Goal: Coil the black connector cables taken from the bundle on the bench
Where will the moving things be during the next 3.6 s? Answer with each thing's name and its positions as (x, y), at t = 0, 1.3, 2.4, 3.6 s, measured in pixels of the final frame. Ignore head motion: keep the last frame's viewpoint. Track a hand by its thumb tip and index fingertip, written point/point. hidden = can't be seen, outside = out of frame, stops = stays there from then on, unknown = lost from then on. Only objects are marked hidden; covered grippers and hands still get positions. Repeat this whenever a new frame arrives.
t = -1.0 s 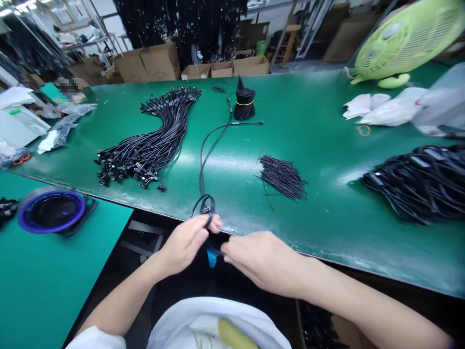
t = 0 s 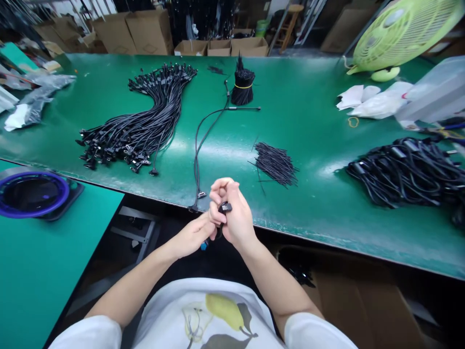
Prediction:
black connector cable: (221, 215) (192, 193) (219, 225) (238, 205)
left hand: (216, 222)/(218, 233) (190, 184)/(194, 195) (221, 226)/(213, 236) (240, 210)/(237, 220)
right hand: (233, 178)/(216, 189) (202, 225)/(200, 209) (227, 224)/(230, 224) (290, 175)/(286, 176)

